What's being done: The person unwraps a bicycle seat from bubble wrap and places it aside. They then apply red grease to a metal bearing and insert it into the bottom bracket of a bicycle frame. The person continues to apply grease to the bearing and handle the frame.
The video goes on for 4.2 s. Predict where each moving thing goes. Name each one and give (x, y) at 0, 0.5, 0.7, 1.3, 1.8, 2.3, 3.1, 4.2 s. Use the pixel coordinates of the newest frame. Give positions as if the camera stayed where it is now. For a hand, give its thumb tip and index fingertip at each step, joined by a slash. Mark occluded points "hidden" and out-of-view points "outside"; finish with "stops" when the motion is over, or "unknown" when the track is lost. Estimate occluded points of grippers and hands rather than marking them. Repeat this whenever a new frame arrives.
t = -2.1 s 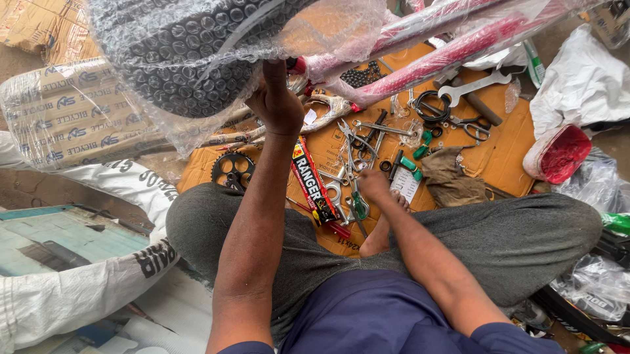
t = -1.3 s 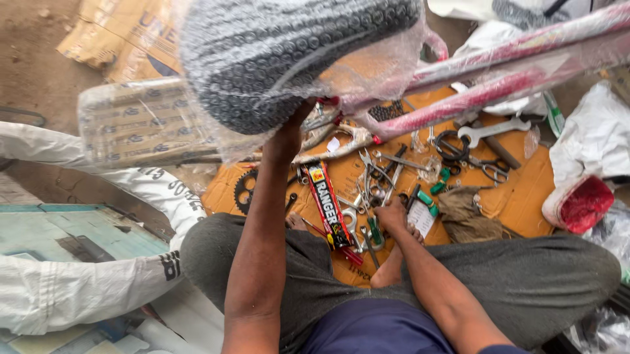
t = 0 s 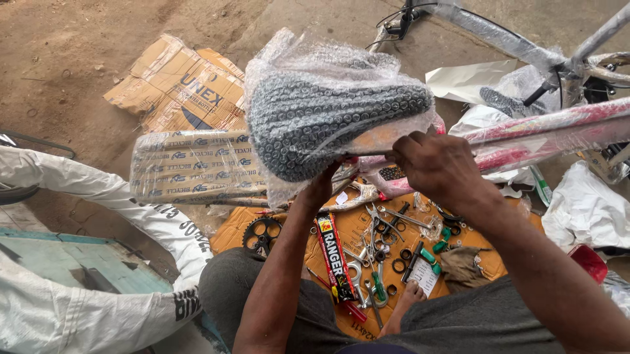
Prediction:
bubble-wrapped black bicycle saddle: (327, 116) (332, 117) (325, 124) (331, 114) (327, 112) (328, 118) (332, 111) (346, 108)
pink wrapped bicycle frame with rear carrier: (482, 152) (439, 147) (445, 144) (475, 144) (439, 151) (440, 158) (447, 147) (464, 153)
long steel ring spanner: (389, 153) (352, 168) (369, 163) (425, 146) (358, 161) (366, 161) (387, 161) (403, 149)
left hand: (339, 163)/(347, 156) (310, 152)/(317, 144) (289, 130)/(295, 121) (306, 126)/(310, 117) (312, 124)/(314, 114) (325, 130)/(326, 120) (325, 192)/(323, 183) (373, 113)/(343, 85)
right hand: (389, 154)/(399, 155) (350, 164)/(350, 167) (368, 165)/(375, 153) (374, 154)/(391, 157) (352, 163)/(350, 166) (356, 154)/(357, 155) (358, 147)/(369, 152) (360, 141)/(377, 143)

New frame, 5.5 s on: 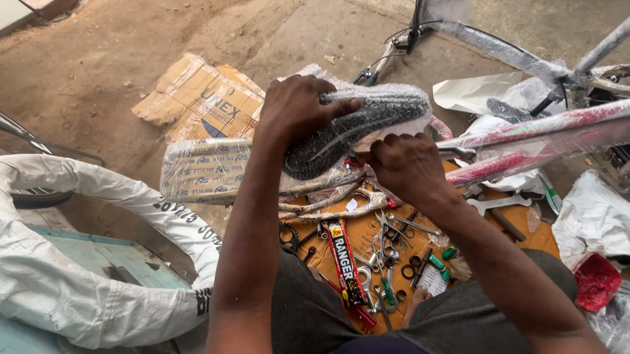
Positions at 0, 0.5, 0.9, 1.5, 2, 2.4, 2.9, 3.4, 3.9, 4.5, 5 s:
bubble-wrapped black bicycle saddle: (349, 120) (335, 132) (340, 133) (335, 125) (342, 118) (335, 121) (331, 123) (339, 136) (331, 139) (337, 140) (346, 186)
pink wrapped bicycle frame with rear carrier: (472, 162) (451, 162) (451, 162) (451, 162) (450, 160) (462, 165) (462, 160) (444, 171) (448, 167) (458, 166) (505, 187)
long steel ring spanner: (413, 154) (395, 172) (389, 171) (387, 164) (367, 164) (407, 158) (399, 156) (354, 184) (378, 176) (392, 169) hidden
left hand: (359, 107)/(326, 110) (285, 49)/outside (358, 87)/(331, 54) (332, 78)/(313, 58) (332, 91)/(318, 90) (276, 83)/(289, 76) (324, 149)/(325, 143) (327, 161)/(327, 150) (338, 156)/(338, 147) (343, 160)/(345, 151) (340, 196)/(341, 187)
right hand: (367, 155)/(383, 157) (360, 166)/(374, 170) (355, 165)/(369, 169) (352, 162)/(364, 163) (350, 159)/(355, 160) (367, 160)/(383, 162) (358, 159)/(368, 155) (356, 190)/(348, 194) (392, 142)/(390, 144) (393, 124)/(392, 125) (385, 152)/(381, 154)

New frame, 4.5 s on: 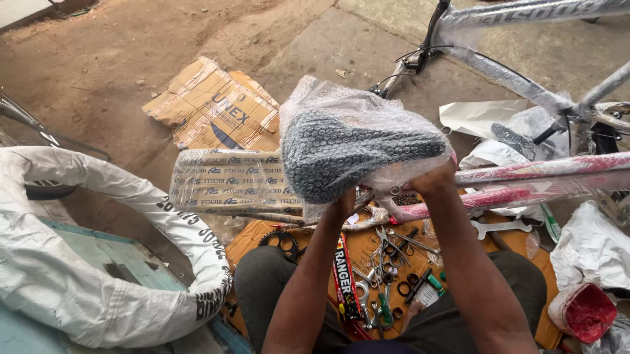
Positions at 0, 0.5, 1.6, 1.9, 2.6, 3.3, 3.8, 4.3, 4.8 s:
bubble-wrapped black bicycle saddle: (349, 152) (356, 200) (341, 214) (332, 196) (335, 188) (340, 196) (331, 190) (324, 201) (335, 205)
pink wrapped bicycle frame with rear carrier: (471, 189) (517, 214) (492, 231) (463, 228) (479, 220) (496, 226) (519, 239) (503, 236) (488, 231)
left hand: (356, 173)/(358, 164) (350, 210)/(352, 201) (334, 216)/(335, 207) (332, 199)/(334, 191) (335, 195)/(338, 187) (331, 197)/(334, 190) (330, 200)/(333, 193) (331, 204)/(334, 197) (328, 204)/(330, 197)
right hand: (410, 143)/(409, 144) (401, 171)/(396, 172) (369, 198)/(362, 197) (370, 198)/(362, 197) (375, 189)/(366, 186) (373, 197)/(361, 193) (384, 177)/(373, 171) (388, 185)/(374, 179) (375, 186)/(362, 179)

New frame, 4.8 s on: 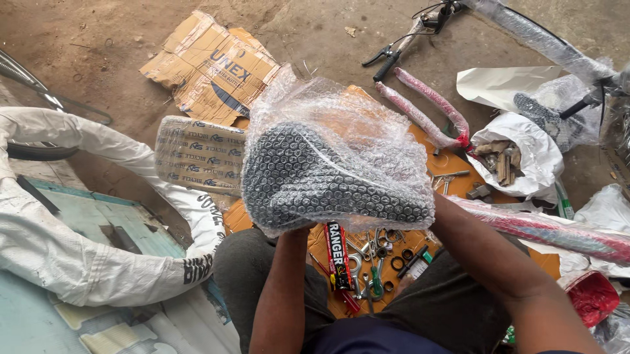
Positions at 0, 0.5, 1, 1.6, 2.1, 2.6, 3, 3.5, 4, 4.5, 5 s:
bubble-wrapped black bicycle saddle: (323, 182) (334, 175) (330, 151) (328, 162) (326, 151) (334, 154) (331, 147) (332, 113) (334, 104) (344, 105) (332, 122)
pink wrapped bicycle frame with rear carrier: (477, 216) (478, 212) (484, 202) (475, 212) (453, 202) (472, 206) (450, 198) (447, 196) (455, 189) (470, 190) (457, 189)
long steel ring spanner: hidden hidden hidden hidden hidden hidden hidden (416, 171) (378, 172) (399, 165) (382, 178)
left hand: (313, 181)/(316, 174) (332, 177)/(337, 171) (329, 167)/(333, 162) (332, 168)/(337, 163) (330, 169)/(334, 165) (335, 164)/(341, 161) (337, 163)/(342, 160) (327, 147)/(330, 142) (324, 156)/(336, 145) (340, 150)/(348, 141) (333, 159)/(340, 154)
right hand: (358, 165)/(346, 156) (362, 176)/(349, 168) (381, 147)/(371, 137) (369, 158)/(358, 153) (366, 152)/(356, 154) (362, 147)/(352, 150) (372, 148)/(365, 158) (420, 168)/(428, 172) (358, 168)/(360, 160) (372, 157)/(374, 161) (399, 189)/(400, 187)

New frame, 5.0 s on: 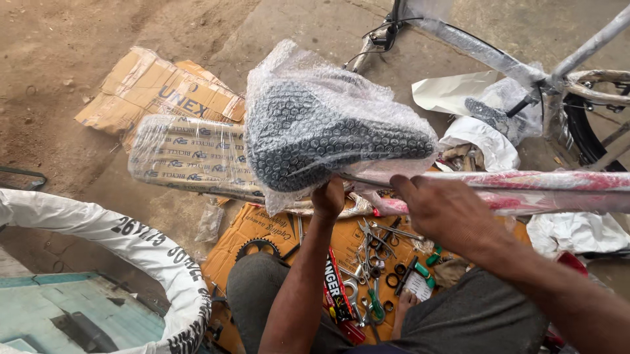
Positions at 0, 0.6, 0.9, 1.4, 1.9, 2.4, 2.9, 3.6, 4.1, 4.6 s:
bubble-wrapped black bicycle saddle: (325, 136) (329, 111) (329, 130) (321, 108) (332, 122) (328, 114) (323, 112) (322, 128) (323, 119) (326, 129)
pink wrapped bicycle frame with rear carrier: (458, 189) (467, 182) (460, 188) (451, 177) (456, 189) (475, 178) (453, 179) (467, 183) (450, 189) (473, 192)
long steel ring spanner: (396, 187) (399, 178) (394, 182) (389, 177) (362, 180) (410, 162) (359, 170) (400, 177) (359, 184) (408, 180)
left hand: (330, 173)/(337, 166) (340, 156)/(351, 154) (329, 171)/(339, 168) (324, 154)/(333, 154) (333, 168)/(343, 164) (329, 155)/(339, 151) (323, 165)/(337, 159) (333, 165)/(334, 161) (322, 164)/(335, 155) (328, 165)/(333, 159)
right hand: (416, 197)/(414, 194) (409, 189)/(410, 184) (395, 185)/(395, 181) (399, 188)/(388, 178) (359, 184)/(359, 181) (428, 169)/(427, 165) (358, 174)/(359, 171) (409, 183)/(410, 178) (355, 189)/(352, 184) (419, 187)/(415, 179)

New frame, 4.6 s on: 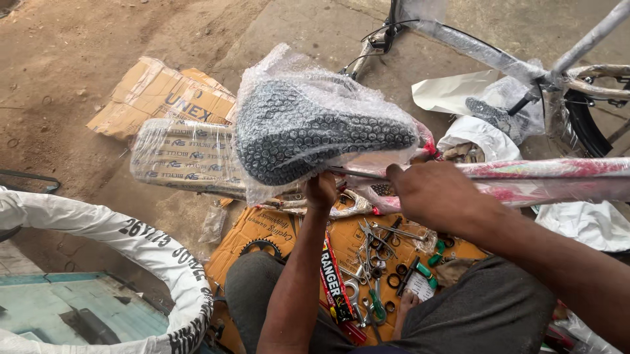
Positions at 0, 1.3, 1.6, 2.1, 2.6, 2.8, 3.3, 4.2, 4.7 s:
bubble-wrapped black bicycle saddle: (310, 132) (314, 137) (310, 155) (297, 127) (308, 151) (314, 141) (295, 121) (306, 140) (305, 141)
pink wrapped bicycle frame with rear carrier: (458, 184) (452, 181) (448, 181) (432, 178) (445, 181) (449, 178) (436, 174) (442, 176) (458, 184)
long steel ring spanner: (388, 177) (382, 179) (369, 186) (350, 196) (372, 184) (360, 181) (364, 186) (344, 177) (387, 186)
left hand: (314, 168)/(319, 161) (313, 175)/(321, 165) (316, 189)/(322, 180) (300, 173)/(307, 165) (310, 181)/(318, 172) (311, 179)/(325, 169) (300, 163)/(311, 155) (312, 175)/(319, 168) (305, 178)/(315, 172)
right hand: (399, 184)/(395, 176) (381, 187)/(384, 177) (368, 194)/(369, 182) (354, 209)/(351, 188) (380, 188)/(374, 182) (352, 182)/(352, 173) (384, 201)/(373, 184) (339, 180)/(339, 169) (411, 194)/(394, 181)

